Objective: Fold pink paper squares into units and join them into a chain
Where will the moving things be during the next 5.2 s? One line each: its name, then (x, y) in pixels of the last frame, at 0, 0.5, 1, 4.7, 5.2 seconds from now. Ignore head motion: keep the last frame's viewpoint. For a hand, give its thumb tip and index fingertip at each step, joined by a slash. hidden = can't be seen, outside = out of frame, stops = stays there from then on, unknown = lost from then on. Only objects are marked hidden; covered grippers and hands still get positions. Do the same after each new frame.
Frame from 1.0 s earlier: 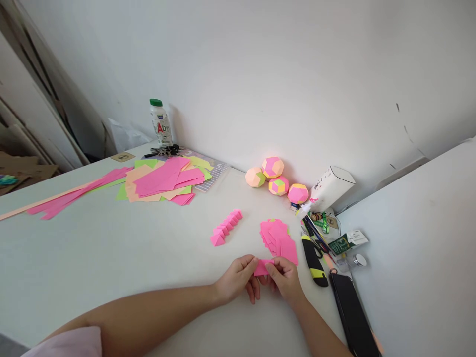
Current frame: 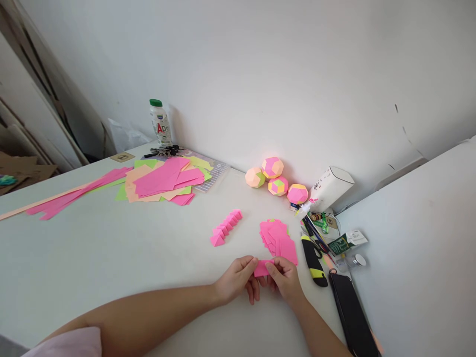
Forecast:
left hand: (262, 257)/(262, 274) (262, 257)/(261, 274) (269, 272)/(260, 278) (262, 261)/(259, 268) unknown
right hand: (267, 263)/(270, 274) (267, 263)/(271, 275) (267, 263)/(271, 275) (262, 270)/(260, 276) (263, 268)/(264, 280)

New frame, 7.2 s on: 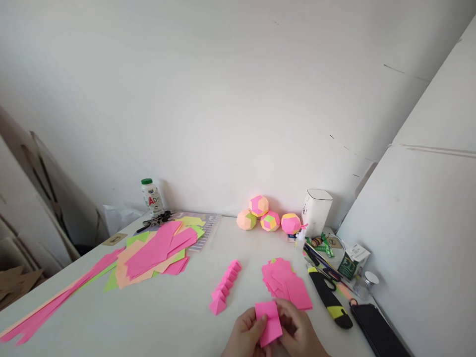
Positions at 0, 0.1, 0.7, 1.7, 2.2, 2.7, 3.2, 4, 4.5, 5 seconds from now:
pink paper square: (269, 322) (269, 321) (268, 312) (270, 312) (268, 313) (269, 315) (271, 321) (271, 315) (271, 313) (269, 307)
left hand: (269, 312)/(272, 317) (268, 309)/(273, 317) (265, 304)/(275, 316) (273, 322)/(274, 328) (269, 314)/(271, 319) (272, 318)/(273, 324) (273, 326)/(271, 337) (272, 317)/(267, 332) (267, 309)/(258, 317) (262, 306)/(253, 315)
right hand: (275, 323)/(269, 313) (278, 326)/(271, 304) (273, 322)/(269, 326) (272, 320)/(276, 328) (274, 317)/(276, 328) (274, 316)/(279, 329) (275, 327)/(279, 333) (284, 326)/(286, 327) (281, 322)/(285, 324) (284, 315)/(289, 319)

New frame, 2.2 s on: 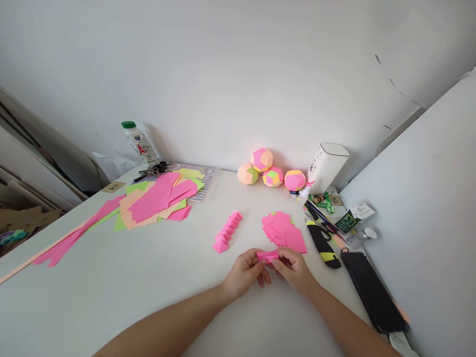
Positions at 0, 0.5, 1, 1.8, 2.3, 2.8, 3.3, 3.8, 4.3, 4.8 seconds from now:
pink paper square: (268, 256) (268, 257) (270, 262) (271, 258) (271, 256) (269, 252) (269, 262) (265, 258) (257, 260) (256, 259)
left hand: (269, 258)/(271, 260) (271, 261)/(272, 263) (272, 265)/(269, 272) (272, 260)/(265, 269) (268, 254)/(259, 258) (263, 251)/(254, 256) (264, 257)/(253, 262) (262, 258)/(252, 262) (257, 267)/(247, 271) (254, 269)/(247, 273)
right hand: (273, 259)/(274, 267) (274, 258)/(277, 268) (274, 266)/(277, 271) (281, 266)/(284, 267) (279, 263)/(283, 265) (283, 258)/(286, 261) (284, 279)/(300, 277) (286, 277)/(300, 275) (288, 274)/(301, 272) (284, 275)/(297, 273)

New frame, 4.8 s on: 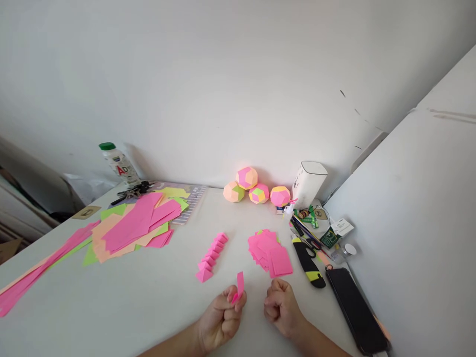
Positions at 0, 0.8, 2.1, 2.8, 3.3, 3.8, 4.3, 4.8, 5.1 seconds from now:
pink paper square: (239, 288) (238, 295) (243, 295) (258, 284) (255, 288) (257, 288) (256, 313) (256, 303) (256, 302)
left hand: (237, 300)/(229, 305) (236, 314)/(230, 319) (242, 305)/(236, 310) (249, 285)/(252, 280) (256, 298)/(258, 283) (256, 294)/(253, 298) (254, 304)/(254, 295) (254, 308)/(262, 289) (255, 307)/(261, 287)
right hand: (268, 303)/(283, 298) (264, 297)/(279, 289) (259, 283)/(276, 284) (261, 286)/(267, 279) (264, 290)/(262, 288) (263, 296)/(258, 297) (258, 302)/(264, 315) (260, 301)/(260, 307) (261, 299)/(261, 306)

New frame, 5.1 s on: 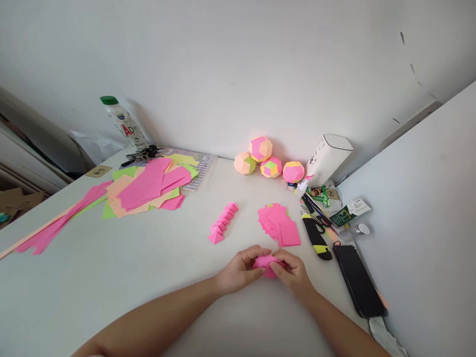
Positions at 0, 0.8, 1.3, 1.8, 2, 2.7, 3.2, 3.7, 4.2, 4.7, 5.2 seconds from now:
left hand: (266, 270)/(272, 253) (263, 255)/(262, 246) (268, 271)/(270, 255) (267, 265)/(271, 267) (266, 265)/(267, 270) (263, 263)/(269, 266) (263, 258)/(266, 251) (265, 267)/(271, 251) (265, 267)/(273, 256) (267, 267)/(272, 261) (267, 266)/(272, 262)
right hand: (272, 264)/(271, 269) (274, 260)/(273, 257) (272, 264)/(270, 260) (270, 264)/(268, 263) (269, 265)/(267, 269) (271, 262)/(273, 267) (272, 265)/(273, 267) (271, 267)/(269, 257) (270, 265)/(269, 271) (273, 264)/(273, 270) (273, 263)/(272, 261)

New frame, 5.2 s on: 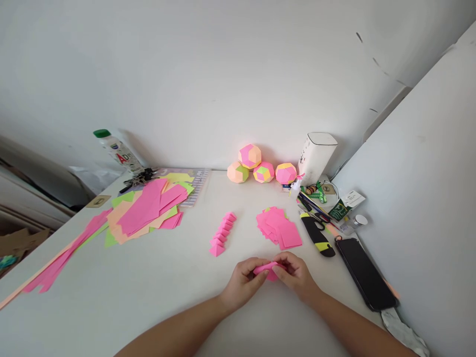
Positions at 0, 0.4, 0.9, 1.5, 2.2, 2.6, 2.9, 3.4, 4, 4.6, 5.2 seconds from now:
pink paper square: (269, 270) (269, 271) (269, 271) (269, 272) (269, 276) (271, 280) (272, 283) (271, 281) (273, 286) (275, 283) (272, 280)
left hand: (268, 270)/(274, 266) (268, 271)/(275, 269) (268, 270)/(275, 269) (268, 269)/(269, 272) (268, 269)/(267, 269) (269, 269)/(264, 273) (269, 270)/(263, 276) (270, 270)/(260, 279) (270, 272)/(262, 278) (264, 263)/(258, 269) (265, 267)/(259, 275)
right hand: (274, 267)/(274, 265) (275, 266)/(274, 270) (274, 266)/(274, 272) (276, 266)/(276, 271) (272, 269)/(265, 268) (272, 270)/(266, 274) (272, 271)/(269, 279) (271, 273)/(266, 277) (270, 274)/(268, 283) (273, 271)/(273, 281) (275, 270)/(277, 277)

